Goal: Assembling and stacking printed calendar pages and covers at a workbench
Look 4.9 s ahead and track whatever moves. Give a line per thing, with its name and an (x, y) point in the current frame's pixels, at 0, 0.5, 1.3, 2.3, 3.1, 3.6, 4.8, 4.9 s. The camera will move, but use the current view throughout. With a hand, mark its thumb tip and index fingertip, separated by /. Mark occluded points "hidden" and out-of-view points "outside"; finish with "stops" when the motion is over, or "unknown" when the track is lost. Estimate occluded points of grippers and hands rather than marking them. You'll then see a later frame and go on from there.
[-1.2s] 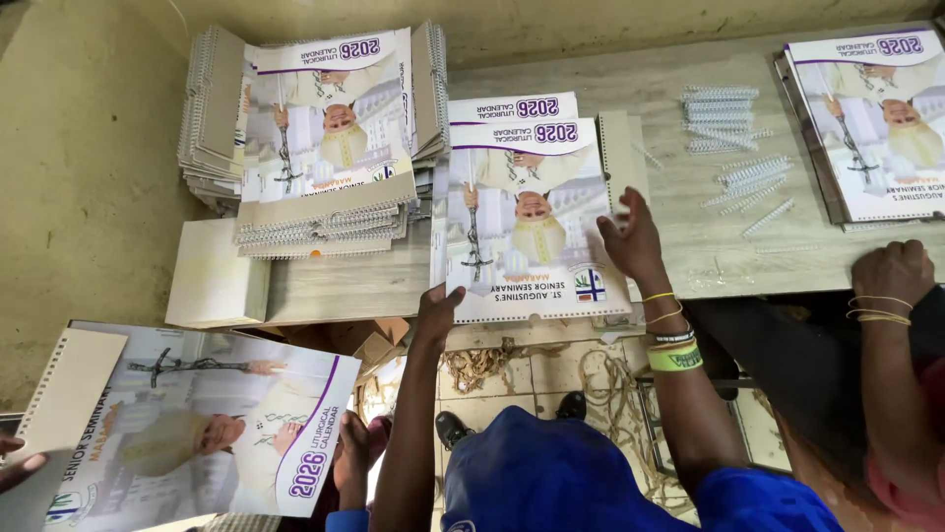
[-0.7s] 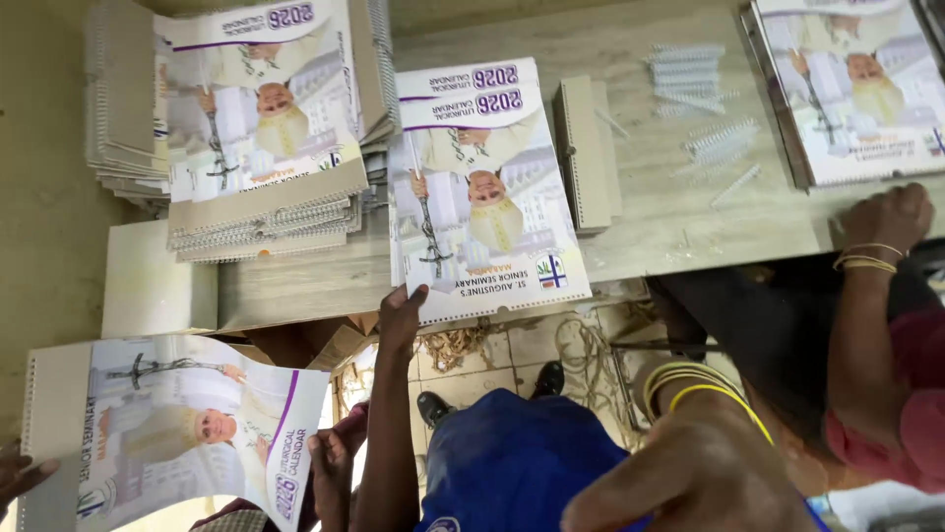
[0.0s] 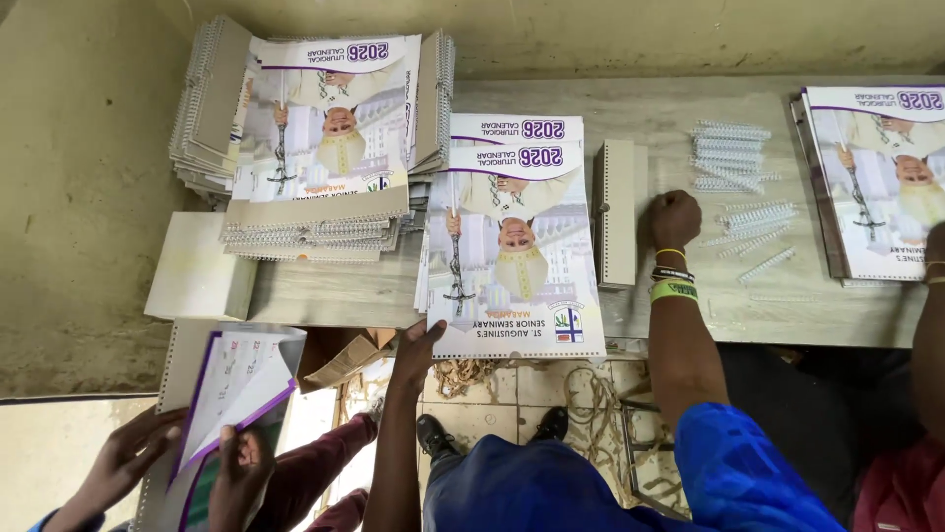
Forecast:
punched grey cardboard strip: (620, 213) (630, 215) (579, 245) (515, 346) (519, 345) (522, 341) (534, 335) (534, 336)
white wire binding coil: hidden hidden hidden hidden hidden (672, 273) (496, 349) (495, 350)
left hand: (443, 321)/(446, 318) (449, 316)/(453, 318) (449, 335)/(455, 338) (434, 338)/(444, 341) (427, 341)/(439, 340) (431, 338)/(442, 337) (455, 335)/(466, 331) (465, 339)/(468, 331)
right hand: (658, 203)/(660, 203) (615, 292)/(612, 265) (658, 307)/(639, 291) (607, 342)/(597, 333) (676, 247)/(697, 254) (681, 264)/(681, 269) (479, 358)/(489, 377) (478, 357)/(491, 381)

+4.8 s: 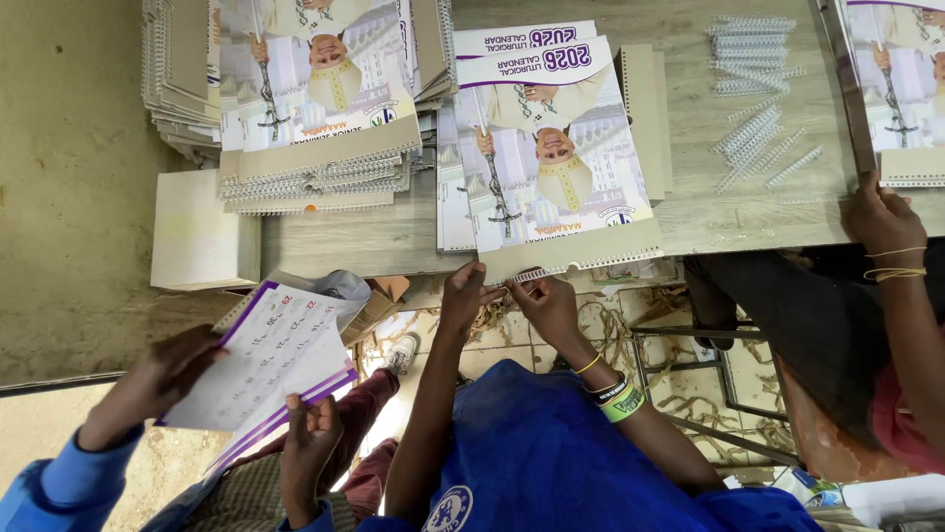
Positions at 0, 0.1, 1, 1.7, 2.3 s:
left hand: (481, 266)/(490, 263) (491, 269)/(491, 262) (486, 272)/(488, 267) (503, 278)/(493, 266) (514, 276)/(501, 264)
right hand: (510, 285)/(522, 304) (508, 285)/(524, 308) (513, 280)/(512, 292) (544, 264)/(559, 282) (559, 256)/(556, 281)

